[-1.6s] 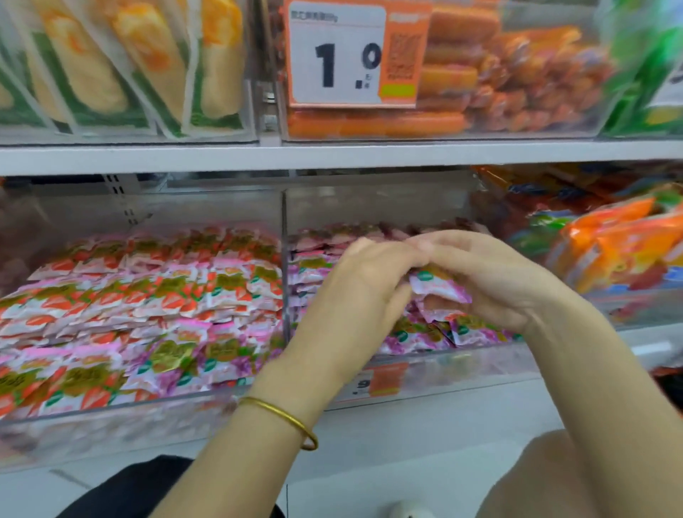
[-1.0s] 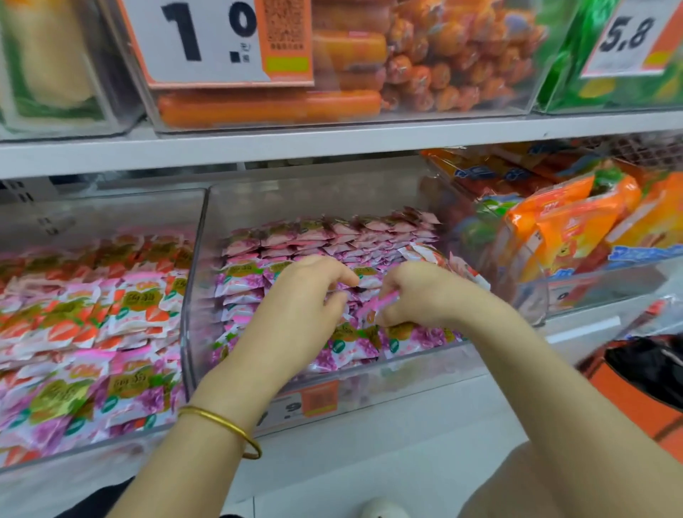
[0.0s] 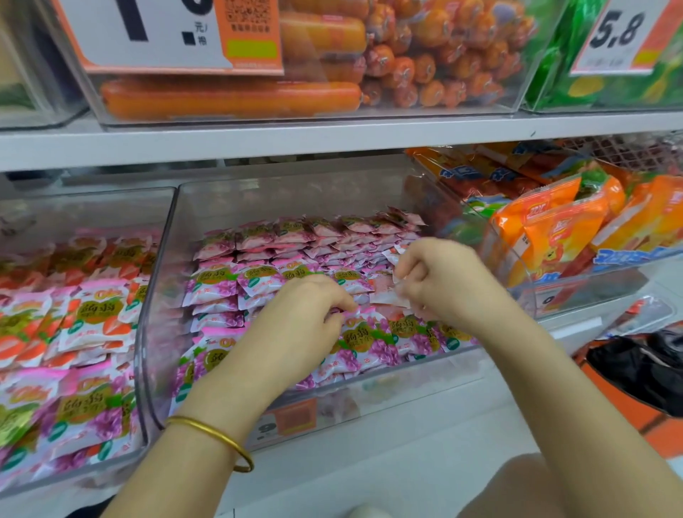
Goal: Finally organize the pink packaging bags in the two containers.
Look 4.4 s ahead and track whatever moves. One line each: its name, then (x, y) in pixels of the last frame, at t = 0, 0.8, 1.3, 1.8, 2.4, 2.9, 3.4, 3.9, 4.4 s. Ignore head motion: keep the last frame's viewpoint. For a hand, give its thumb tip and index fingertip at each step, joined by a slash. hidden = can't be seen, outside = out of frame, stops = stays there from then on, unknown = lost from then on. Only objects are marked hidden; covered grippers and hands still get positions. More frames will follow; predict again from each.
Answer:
pink strawberry jelly packet: hidden hidden hidden (421, 260) (381, 282) (363, 301) (322, 294) (132, 353) (63, 306)
pink strawberry jelly packet: hidden hidden hidden hidden (405, 257) (411, 262) (336, 269) (189, 314) (71, 301)
left hand: (338, 303)/(362, 298) (334, 324)/(398, 312) (331, 325)/(389, 330) (324, 326)/(385, 326) (365, 265)/(350, 275) (351, 265)/(347, 279) (320, 237)/(325, 257) (160, 268)/(144, 238) outside
right hand: (402, 286)/(399, 283) (389, 315)/(379, 295) (380, 314)/(382, 288) (430, 249)/(448, 254) (413, 254)/(418, 275) (435, 245)/(435, 248) (379, 275)/(348, 275) (170, 319)/(155, 300) (57, 286)/(71, 287)

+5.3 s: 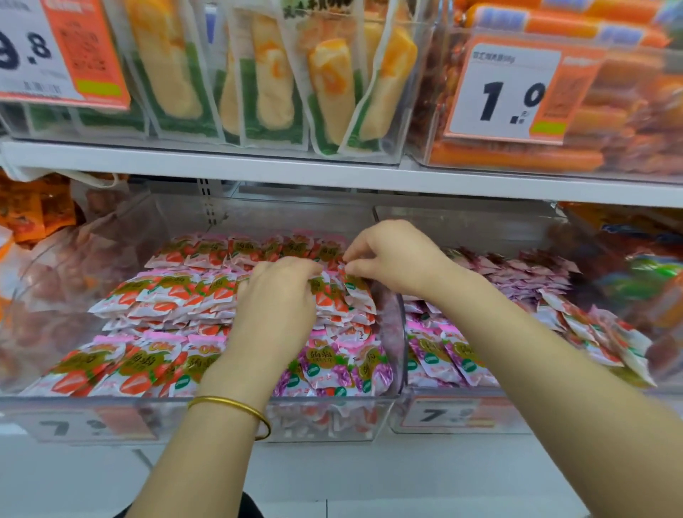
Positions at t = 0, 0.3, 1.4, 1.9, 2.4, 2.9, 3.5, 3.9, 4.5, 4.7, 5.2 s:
pair of pink strawberry jelly packets: hidden hidden (543, 309) (569, 280) (532, 307) (505, 279) (508, 289) (432, 277) (185, 302) (212, 312) (217, 331)
pink strawberry jelly packet: hidden hidden hidden hidden hidden (588, 346) (548, 296) (510, 288) (221, 297) (239, 301) (227, 327)
left hand: (299, 277)/(324, 256) (421, 267)/(446, 250) (541, 303)/(564, 300) (536, 300)/(559, 292) (527, 272)/(518, 292) (507, 269)/(497, 260) (535, 291)/(521, 261) (485, 272)/(428, 242) (173, 273)/(180, 258) (114, 283)/(124, 258) (108, 351)/(132, 321)
right hand: (343, 264)/(343, 261) (491, 280)/(472, 273) (543, 327)/(551, 291) (594, 283)/(589, 287) (554, 316)/(537, 290) (586, 338)/(558, 325) (544, 279)/(540, 281) (506, 277)/(484, 249) (198, 276)/(215, 266) (215, 285)/(232, 269) (207, 305)/(226, 293)

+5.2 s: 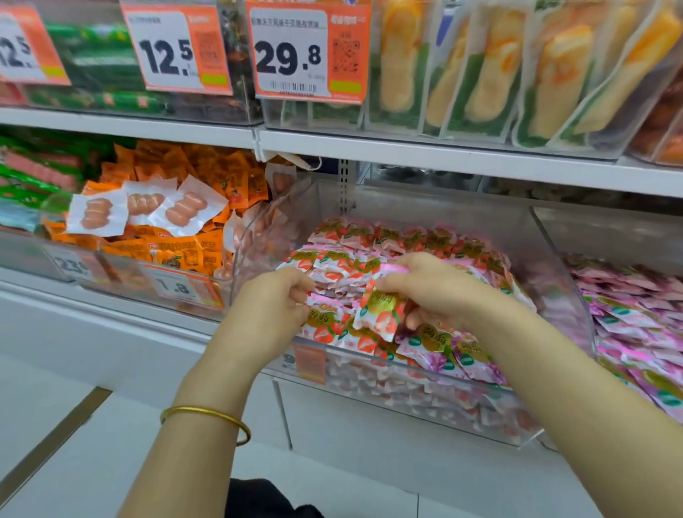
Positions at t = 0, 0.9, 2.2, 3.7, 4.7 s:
pair of pink strawberry jelly packets: (376, 304) (358, 327) hidden hidden hidden
pink strawberry jelly packet: (384, 302) (362, 327) hidden hidden hidden
pink grape jelly packet: (471, 351) (471, 351) (509, 309) outside outside
left hand: (297, 303)/(313, 283) (321, 275)/(342, 259) (433, 346)/(423, 304) outside outside
right hand: (371, 279)/(383, 272) (417, 275)/(412, 276) (505, 302)/(504, 285) outside outside

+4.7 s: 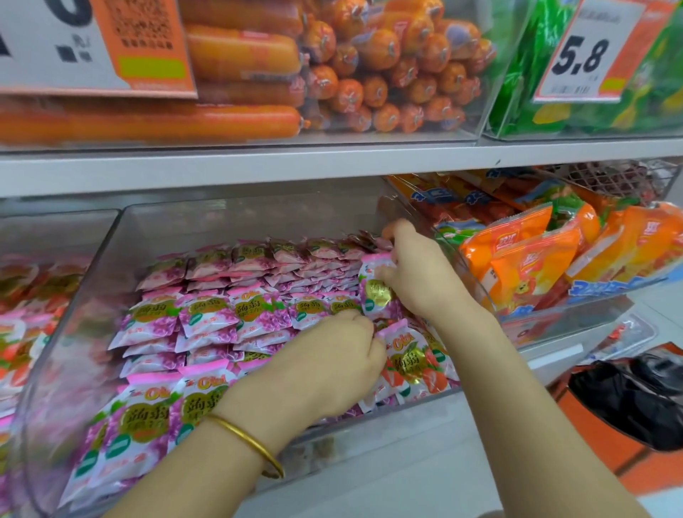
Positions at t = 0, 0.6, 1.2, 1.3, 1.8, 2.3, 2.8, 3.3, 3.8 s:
pink strawberry jelly packet: (411, 360) (411, 360) (393, 331) (398, 331) (428, 335) (447, 313) (372, 326) (248, 347) outside
pink strawberry jelly packet: hidden hidden hidden hidden (396, 335) (415, 337) (355, 303) (249, 324) outside
left hand: (379, 333)/(368, 340) (354, 320)/(393, 276) (343, 329)/(377, 305) (343, 329)/(378, 302) (380, 332)/(415, 296) (403, 329)/(411, 324) (315, 293)/(346, 284) (204, 324)/(240, 294) outside
right hand: (381, 263)/(387, 238) (395, 323)/(389, 316) (373, 345)/(407, 333) (384, 344)/(415, 330) (408, 325)/(431, 302) (453, 315)/(466, 299) (384, 327)/(395, 285) (231, 277)/(212, 286) outside

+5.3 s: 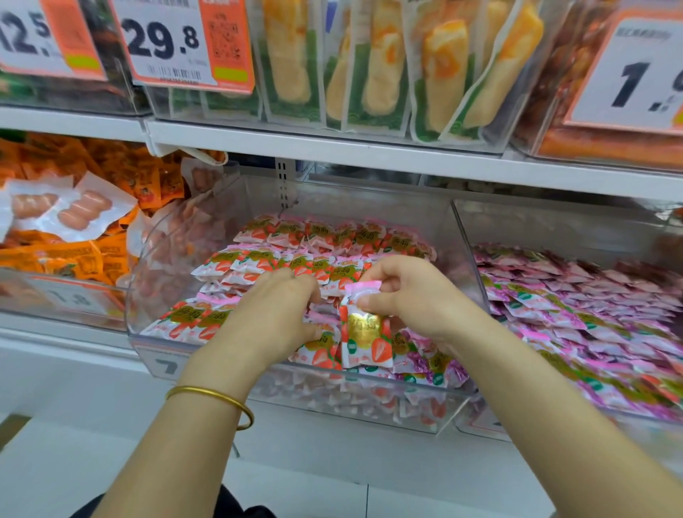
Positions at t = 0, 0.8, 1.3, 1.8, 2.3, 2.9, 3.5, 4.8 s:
pink strawberry jelly packet: (365, 326) (338, 349) (338, 349) hidden hidden hidden hidden hidden
pink strawberry jelly packet: (361, 326) (336, 349) (336, 349) hidden hidden hidden hidden hidden
bunch of pink grape jelly packets: (411, 358) (380, 350) (374, 320) (425, 274) (491, 304) (548, 284) (547, 292) (581, 286)
pink grape jelly packet: (443, 366) (443, 366) (443, 366) (443, 366) (443, 366) (448, 357) (435, 295) (518, 276)
left hand: (325, 324)/(318, 294) (340, 346)/(362, 327) (337, 348)/(344, 318) (389, 252)/(402, 275) (463, 300)/(448, 257) (464, 377)/(457, 325) (410, 292)/(426, 284) (437, 290)/(452, 297)
right hand: (354, 303)/(360, 289) (379, 375)/(363, 331) (404, 307)/(393, 307) (430, 267)/(409, 248) (455, 260)/(449, 259) (531, 244)/(515, 252) (511, 251)/(499, 265) (529, 243)/(511, 244)

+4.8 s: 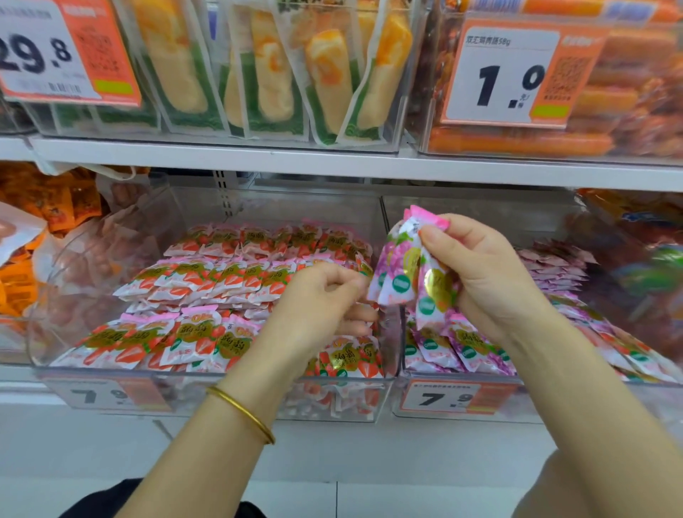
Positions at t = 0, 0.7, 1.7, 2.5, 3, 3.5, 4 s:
bunch of pink grape jelly packets: (425, 272) (452, 265) (583, 273) (617, 305) (550, 289) (591, 288) (591, 288)
pink grape jelly packet: (397, 267) (431, 258) (557, 265) (596, 296) (536, 283) (584, 282) (584, 282)
left hand: (358, 285)/(372, 291) (343, 317)/(369, 325) (363, 277)/(349, 279) (501, 284)/(496, 265) (510, 293)/(495, 274) (521, 291)/(510, 272) (532, 303)/(524, 300)
right hand: (421, 234)/(410, 236) (452, 227)/(436, 236) (554, 242)/(543, 256) (558, 274)/(564, 291) (519, 280)/(537, 272) (575, 288)/(548, 284) (611, 303)/(592, 303)

